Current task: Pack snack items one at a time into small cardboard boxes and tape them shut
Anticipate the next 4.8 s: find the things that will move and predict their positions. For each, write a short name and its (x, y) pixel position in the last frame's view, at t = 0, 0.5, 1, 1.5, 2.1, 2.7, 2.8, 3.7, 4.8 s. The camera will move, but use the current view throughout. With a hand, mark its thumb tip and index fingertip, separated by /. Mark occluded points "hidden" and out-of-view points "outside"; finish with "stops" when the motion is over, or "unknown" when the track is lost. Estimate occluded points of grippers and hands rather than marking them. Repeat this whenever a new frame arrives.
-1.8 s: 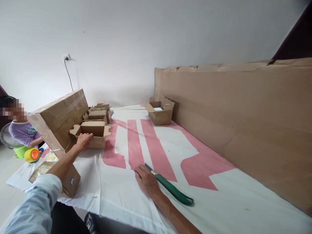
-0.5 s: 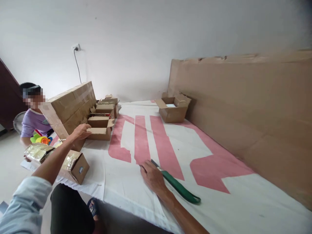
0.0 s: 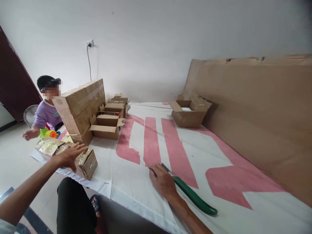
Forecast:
small taped cardboard box: (80, 161) (108, 171) (108, 171) (116, 168) stops
green-handled knife: (189, 192) (189, 192) (189, 192) (189, 192) (190, 178) (122, 161) (121, 161) (116, 160) (113, 157)
left hand: (77, 172)/(87, 148) (124, 178)/(122, 157) (89, 165)/(90, 166) (100, 165)/(101, 160) (102, 164)/(105, 160) (104, 170)/(105, 162) (104, 171)/(105, 162) (105, 172)/(107, 160) (102, 170)/(105, 162)
right hand: (151, 169)/(147, 170) (152, 170)/(149, 172) (151, 170)/(148, 171) (145, 170)/(140, 166) (187, 179)/(186, 179) (127, 163)/(123, 163) (125, 163)/(122, 164) (121, 160)/(117, 162) (116, 156)/(122, 162)

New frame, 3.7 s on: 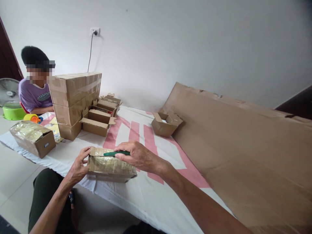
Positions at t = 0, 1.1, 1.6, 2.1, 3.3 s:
left hand: (95, 165)/(98, 154) (91, 163)/(96, 155) (91, 163)/(96, 155) (92, 161)/(99, 153) (98, 159)/(98, 145)
right hand: (117, 154)/(112, 157) (111, 151)/(115, 157) (115, 152)/(119, 157) unknown

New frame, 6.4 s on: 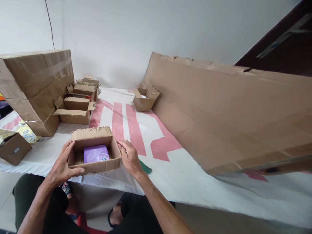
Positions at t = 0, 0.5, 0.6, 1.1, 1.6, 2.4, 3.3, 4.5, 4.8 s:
purple packet: (96, 154) (95, 155) (94, 154) (92, 156) (92, 157) (94, 153) (96, 149) (91, 125) (93, 120)
left hand: (84, 168)/(77, 140) (84, 168)/(75, 138) (84, 169)/(76, 139) (86, 170)/(75, 139) (86, 170)/(76, 141) (85, 168)/(77, 138) (84, 165)/(78, 136) (86, 128)/(82, 120) (91, 127)/(88, 123)
right hand: (122, 147)/(115, 142) (103, 152)/(106, 153) (99, 155)/(104, 154) (97, 159)/(102, 152) (96, 153)/(102, 154) (99, 148)/(105, 142) (100, 148)/(106, 135) (103, 126)/(103, 118) (103, 115)/(101, 112)

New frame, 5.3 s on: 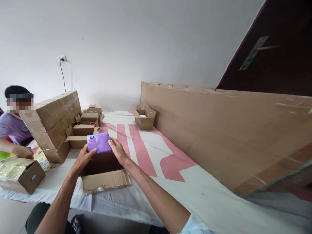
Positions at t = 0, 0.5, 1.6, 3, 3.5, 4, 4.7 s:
purple packet: (99, 143) (99, 140) (103, 130) (86, 148) (85, 147) (86, 143) (87, 139)
left hand: (98, 149)/(96, 144) (98, 147)/(96, 144) (101, 137)/(99, 132) (86, 152)/(80, 147) (86, 156)/(83, 152) (90, 148)/(87, 149) (91, 143)/(88, 145)
right hand: (107, 140)/(105, 138) (108, 138)/(104, 136) (111, 131)/(109, 123) (125, 157)/(118, 167) (127, 163)/(123, 175) stops

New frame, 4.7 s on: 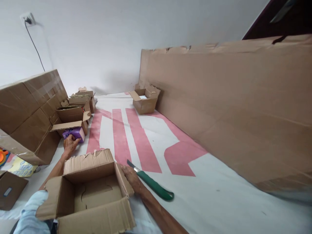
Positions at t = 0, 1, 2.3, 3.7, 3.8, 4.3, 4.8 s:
small taped cardboard box: (93, 193) (91, 206) (64, 147) (54, 159) stops
purple packet: (74, 135) (67, 147) hidden hidden hidden hidden hidden
left hand: (79, 138)/(76, 140) (71, 205)/(74, 187) (56, 156)/(57, 148) (72, 208)/(71, 195) (79, 215)/(79, 200) (41, 227)/(41, 215) outside
right hand: (122, 164)/(116, 176) (123, 167)/(118, 178) (115, 171)/(111, 174) (152, 186)/(153, 184) (152, 186)/(153, 184) (154, 189)/(155, 184) (152, 189)/(153, 184)

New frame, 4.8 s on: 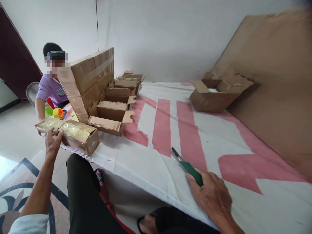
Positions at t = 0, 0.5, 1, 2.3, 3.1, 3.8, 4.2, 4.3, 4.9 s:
green-handled knife: (191, 170) (189, 169) (197, 174) (188, 166) (157, 146) (141, 140) (135, 136) (135, 135) (150, 135)
small taped cardboard box: (79, 136) (87, 137) (108, 145) (138, 150) (139, 153) stops
left hand: (62, 131)/(56, 128) (81, 129)/(78, 125) (95, 141)/(89, 130) (120, 146)/(120, 140) (119, 152)/(121, 142) (119, 151)/(121, 142) (118, 149)/(121, 141) stops
right hand: (188, 174)/(190, 172) (186, 170)/(188, 165) (125, 166)/(133, 145) (179, 169)/(180, 158) (164, 148)/(158, 147) (147, 141)/(145, 144) (138, 135)/(147, 142) (136, 135)/(145, 140) (149, 137)/(162, 141)

